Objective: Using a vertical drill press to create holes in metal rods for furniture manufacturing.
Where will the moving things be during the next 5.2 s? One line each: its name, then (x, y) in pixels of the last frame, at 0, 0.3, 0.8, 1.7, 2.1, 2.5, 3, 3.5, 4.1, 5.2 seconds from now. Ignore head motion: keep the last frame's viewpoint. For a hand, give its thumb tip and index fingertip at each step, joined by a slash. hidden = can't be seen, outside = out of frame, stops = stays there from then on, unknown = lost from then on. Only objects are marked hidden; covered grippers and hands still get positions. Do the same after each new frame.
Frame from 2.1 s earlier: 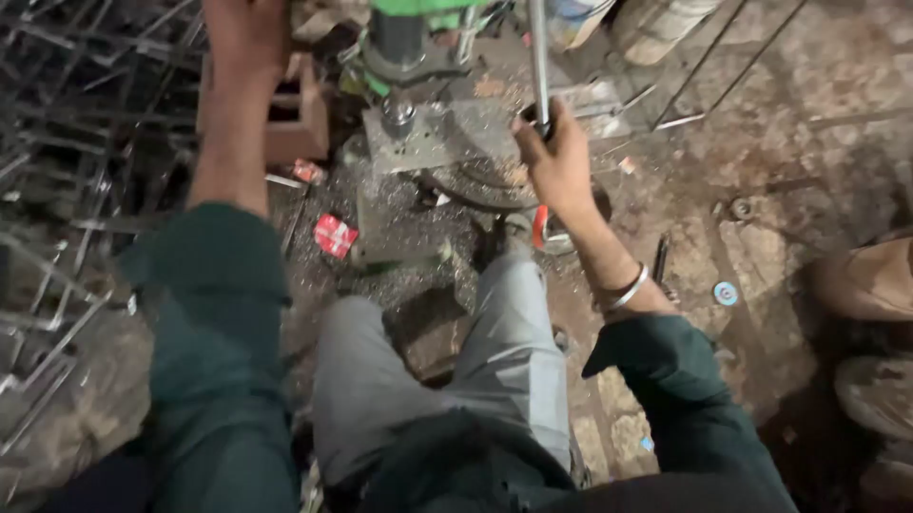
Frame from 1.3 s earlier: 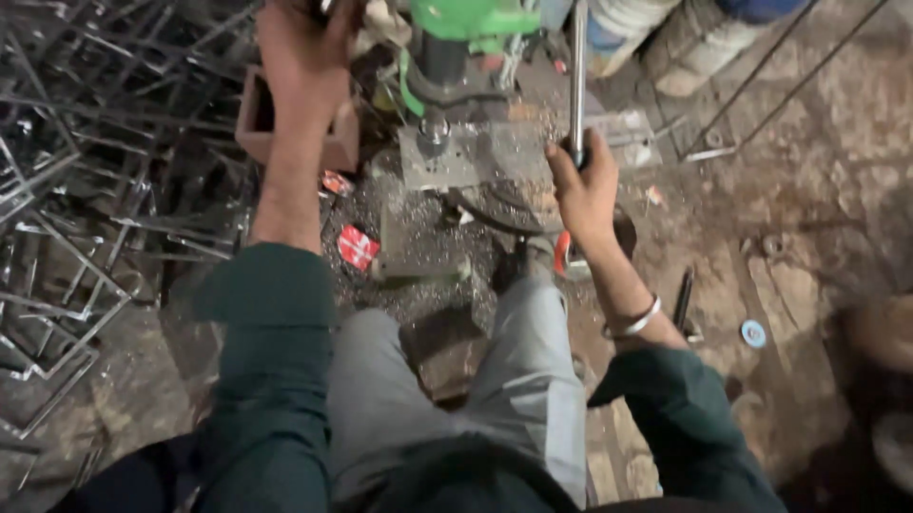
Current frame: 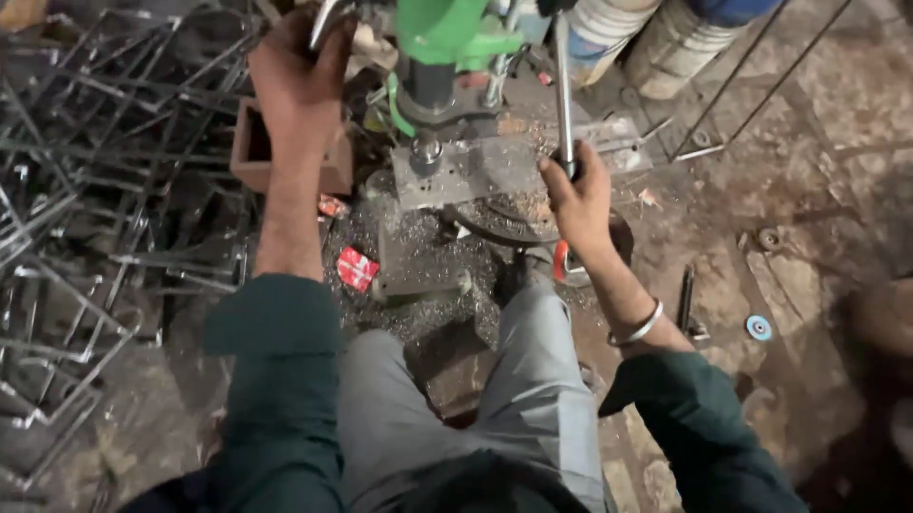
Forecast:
drill press feed lever, chrome with black grip: (565, 97) (570, 98) (563, 99) (644, 112) (570, 94) (563, 90) (560, 96) (565, 111) (561, 117) (563, 121)
left hand: (350, 29)/(348, 25) (348, 26)/(344, 19) (347, 21)/(347, 32) outside (349, 24)/(342, 31) (432, 191)/(423, 200) (566, 487)/(576, 467) outside/(586, 504) outside outside
right hand: (547, 166)/(561, 174) (547, 164)/(561, 172) (541, 164)/(555, 170) (538, 181)/(553, 173) (549, 156)/(565, 162) (543, 151)/(556, 153) stops

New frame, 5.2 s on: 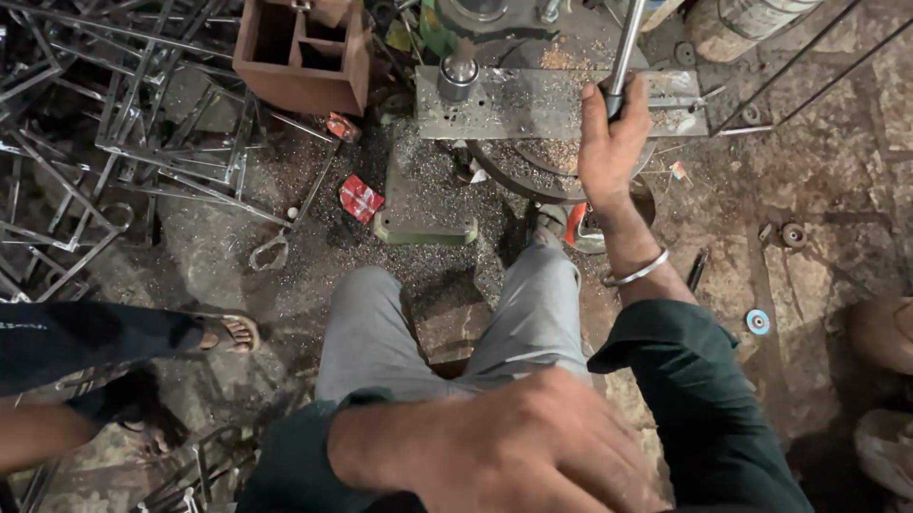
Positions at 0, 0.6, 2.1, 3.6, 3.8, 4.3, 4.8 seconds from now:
drill press feed lever, chrome with black grip: (626, 51) (636, 13) (655, 47) outside outside (673, 43) outside
left hand: outside (559, 383)/(534, 369) (510, 323)/(488, 323) (494, 314)/(470, 304) stops
right hand: (591, 85)/(607, 98) (600, 81)/(600, 84) (613, 139)/(622, 133) (603, 103)/(617, 89) (600, 99)/(614, 89) (601, 105)/(610, 90) (594, 100)/(604, 89)

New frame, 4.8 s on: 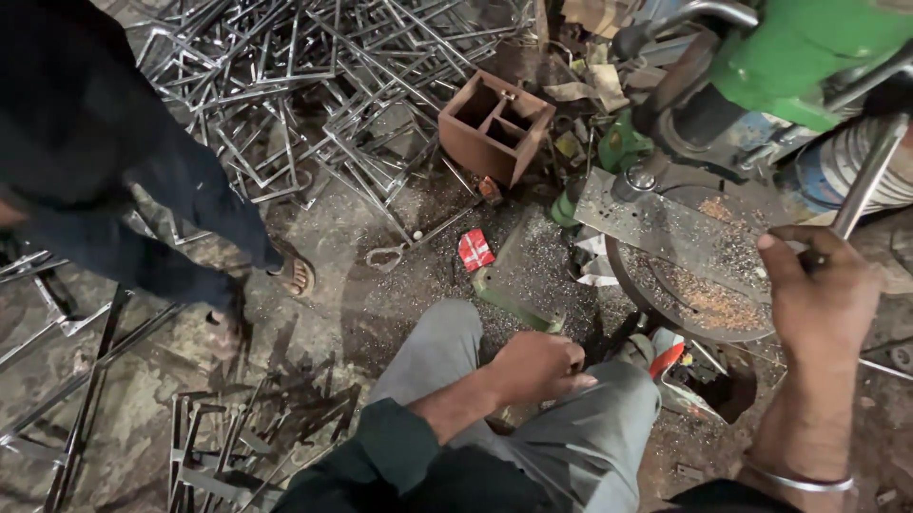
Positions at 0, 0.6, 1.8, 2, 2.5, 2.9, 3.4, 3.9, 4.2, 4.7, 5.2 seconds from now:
drill press feed lever, chrome with black grip: (863, 188) (846, 182) (847, 176) (849, 185) (850, 170) (836, 165) (820, 173) (816, 173) (817, 173) (809, 173) (801, 174)
X-shaped metal rod frame: hidden hidden (309, 91) (309, 91) (436, 104) (478, 99) (510, 100) (511, 110) (514, 107) (509, 118) (522, 107)
left hand: (592, 388)/(567, 371) (585, 381)/(568, 368) (395, 256)/(398, 272) (380, 215)/(384, 228) (405, 148)/(426, 147) (450, 150)/(474, 146) (452, 162)/(470, 172) (447, 163)/(461, 166) (448, 163)/(453, 170) (446, 166)/(450, 170) (449, 163)/(459, 163)
right hand: (766, 244)/(777, 240) (750, 236)/(768, 228) (755, 231)/(771, 223) (759, 236)/(773, 230) (762, 225)/(774, 224) (771, 220)/(830, 180) (745, 211)/(751, 220) (740, 206)/(742, 225) (740, 203)/(740, 223) (738, 201)/(739, 222) (739, 190)/(742, 208)

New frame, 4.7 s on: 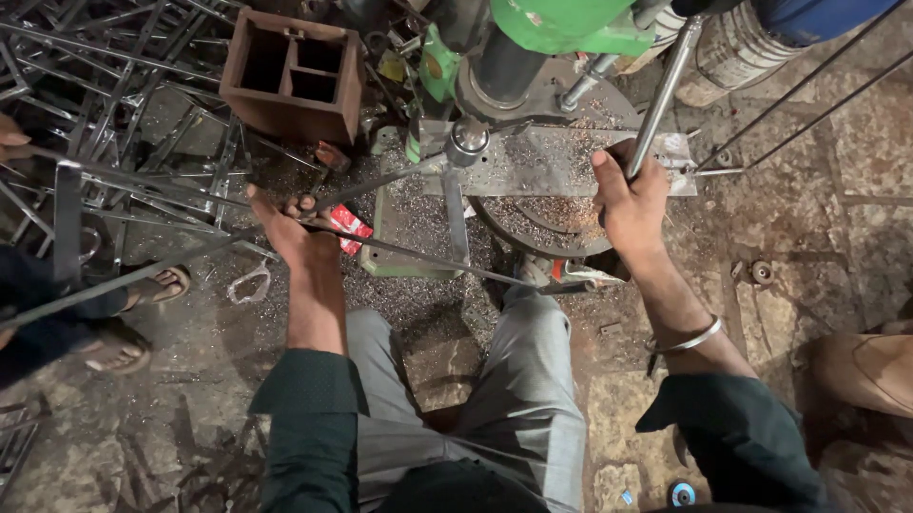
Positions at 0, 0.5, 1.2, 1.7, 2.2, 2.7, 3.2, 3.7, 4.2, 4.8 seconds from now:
drill press feed lever, chrome with black grip: (659, 103) (649, 94) (653, 93) (656, 94) (655, 95) (657, 95) (646, 84) (645, 85) (641, 81) (654, 107)
X-shaped metal rod frame: (285, 219) (293, 216) (295, 206) (297, 196) (297, 196) (296, 197) (303, 213) (310, 231) (310, 234) (296, 244)
left hand: (249, 191)/(259, 183) (251, 189)/(265, 177) (249, 185)/(270, 179) (251, 186)/(270, 170) (251, 188)/(267, 185) (253, 193)/(264, 184) (257, 188)/(280, 180) (263, 195)/(281, 191) (258, 197)/(282, 202) (258, 187)/(281, 190)
right hand: (598, 153)/(604, 172) (594, 127)/(600, 145) (596, 140)/(603, 156) (597, 139)/(602, 155) (598, 136)/(604, 155) (600, 132)/(605, 150) (604, 108)/(610, 114) (607, 104)/(613, 106) (605, 96)/(609, 99) (602, 159)/(602, 174)

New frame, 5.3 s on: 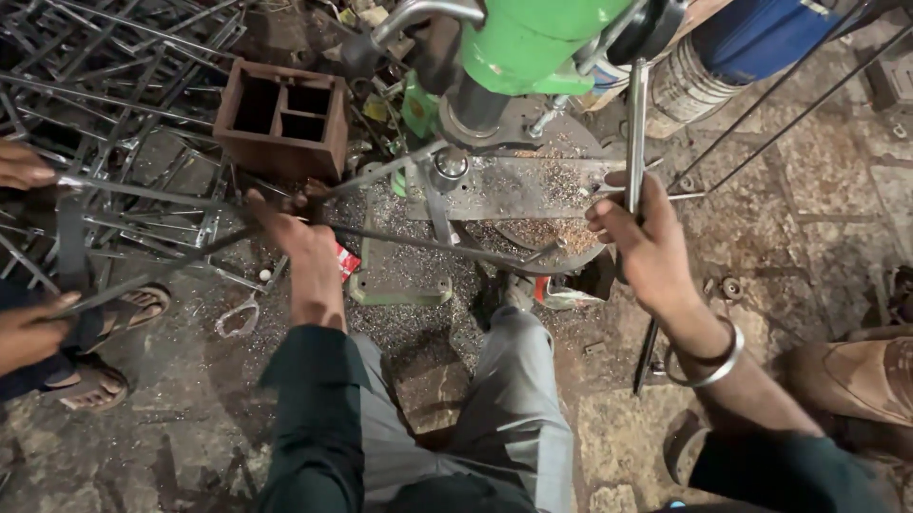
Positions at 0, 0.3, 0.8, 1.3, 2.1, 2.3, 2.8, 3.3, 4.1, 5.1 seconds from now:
drill press feed lever, chrome with black grip: (636, 143) (629, 135) (622, 137) (615, 133) (606, 122) (605, 121) (607, 107) (599, 106) (596, 102) (645, 151)
X-shaped metal rod frame: (282, 217) (281, 198) (280, 193) (278, 188) (276, 185) (276, 182) (279, 179) stops
left hand: (248, 191)/(277, 188) (249, 174)/(276, 180) (247, 163)/(281, 180) (244, 163)/(279, 176) (243, 158)/(269, 163) (241, 156)/(271, 162) (244, 155)/(277, 171) (248, 157)/(275, 163) (244, 160)/(272, 167) (253, 159)/(276, 159)
right hand: (601, 207)/(608, 184) (593, 197)/(599, 180) (583, 193)/(586, 189) (579, 182)/(582, 177) (565, 166)/(558, 167) (562, 160)/(557, 168) (561, 143)/(565, 151) (563, 131)/(569, 127) (560, 116)/(561, 118) (615, 223)/(642, 172)

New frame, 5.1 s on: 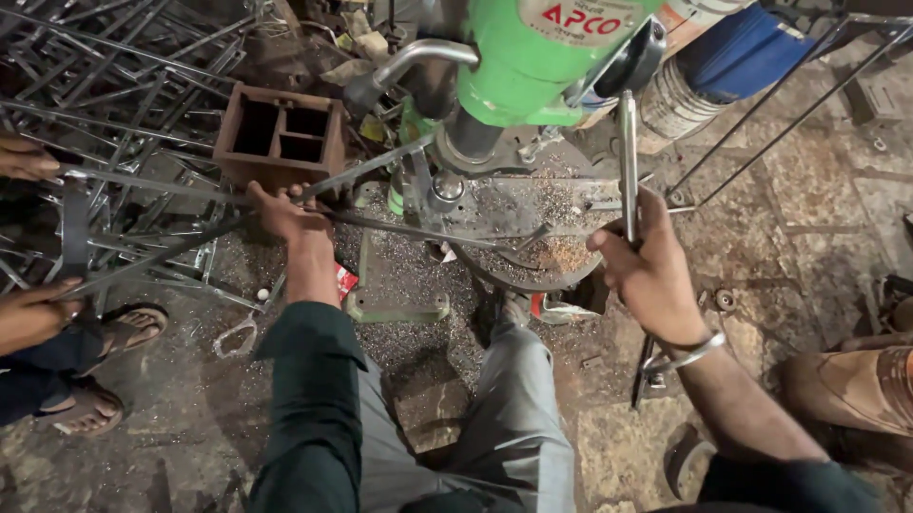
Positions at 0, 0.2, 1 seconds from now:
drill press feed lever, chrome with black grip: (629, 168) (608, 161) (593, 149)
right hand: (603, 238)/(627, 188) (580, 218)/(600, 191) (559, 201)/(574, 200)

